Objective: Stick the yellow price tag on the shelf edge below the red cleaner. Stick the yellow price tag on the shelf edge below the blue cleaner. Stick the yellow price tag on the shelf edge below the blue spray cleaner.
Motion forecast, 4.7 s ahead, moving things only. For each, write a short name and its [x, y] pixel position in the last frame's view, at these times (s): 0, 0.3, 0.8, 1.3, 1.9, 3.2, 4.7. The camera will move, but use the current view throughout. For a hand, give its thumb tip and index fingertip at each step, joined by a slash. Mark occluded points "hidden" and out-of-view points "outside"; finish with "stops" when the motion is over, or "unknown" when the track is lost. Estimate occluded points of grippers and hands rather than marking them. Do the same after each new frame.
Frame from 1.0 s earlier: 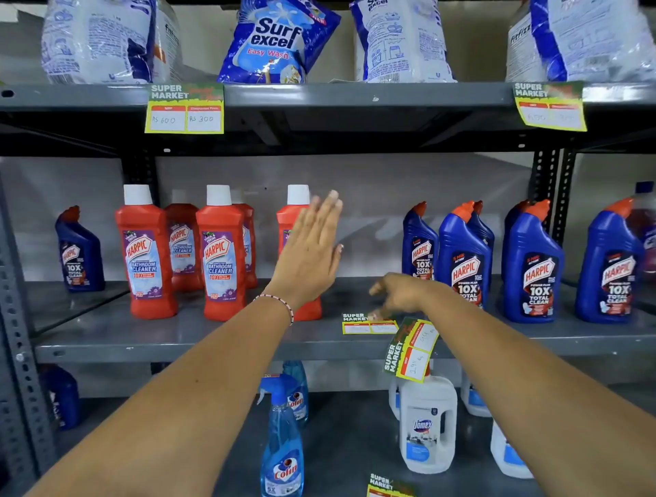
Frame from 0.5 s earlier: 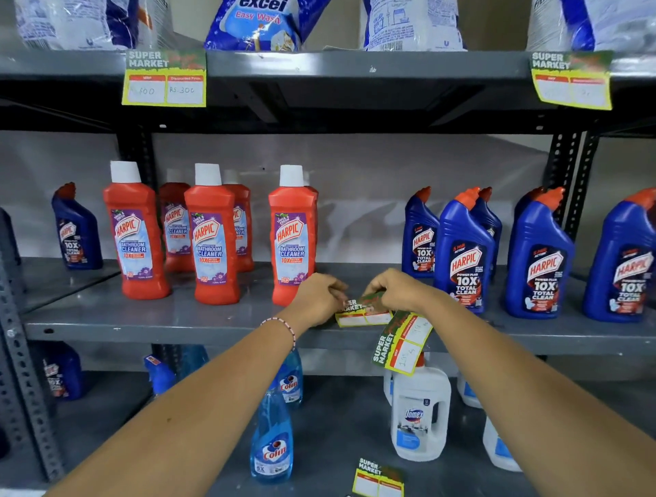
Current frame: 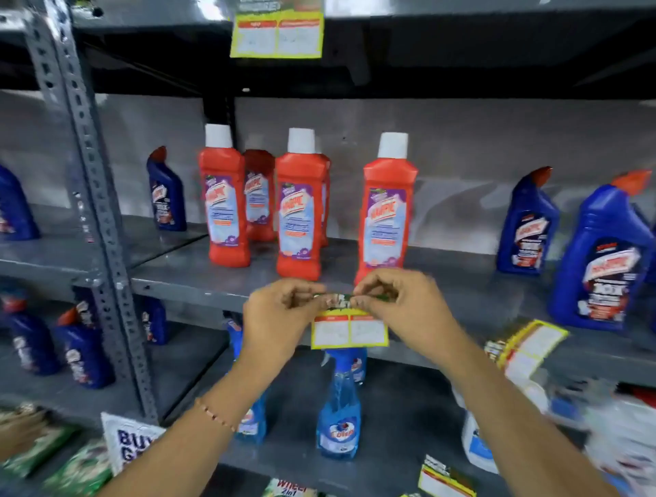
yellow price tag: [350, 324] [260, 327] stops
yellow price tag: [528, 348] [528, 348] [528, 348] [503, 360] outside outside hidden
yellow price tag: hidden hidden hidden [393, 492] hidden outside [265, 476]
left hand: [330, 302]/[325, 293] [243, 310]/[238, 303] [229, 303]/[222, 297] [396, 359]/[405, 356] outside outside [250, 467]/[243, 463]
right hand: [355, 308]/[357, 300] [264, 309]/[268, 309] [275, 307]/[279, 296] [505, 354]/[504, 339] outside outside [295, 478]/[296, 477]

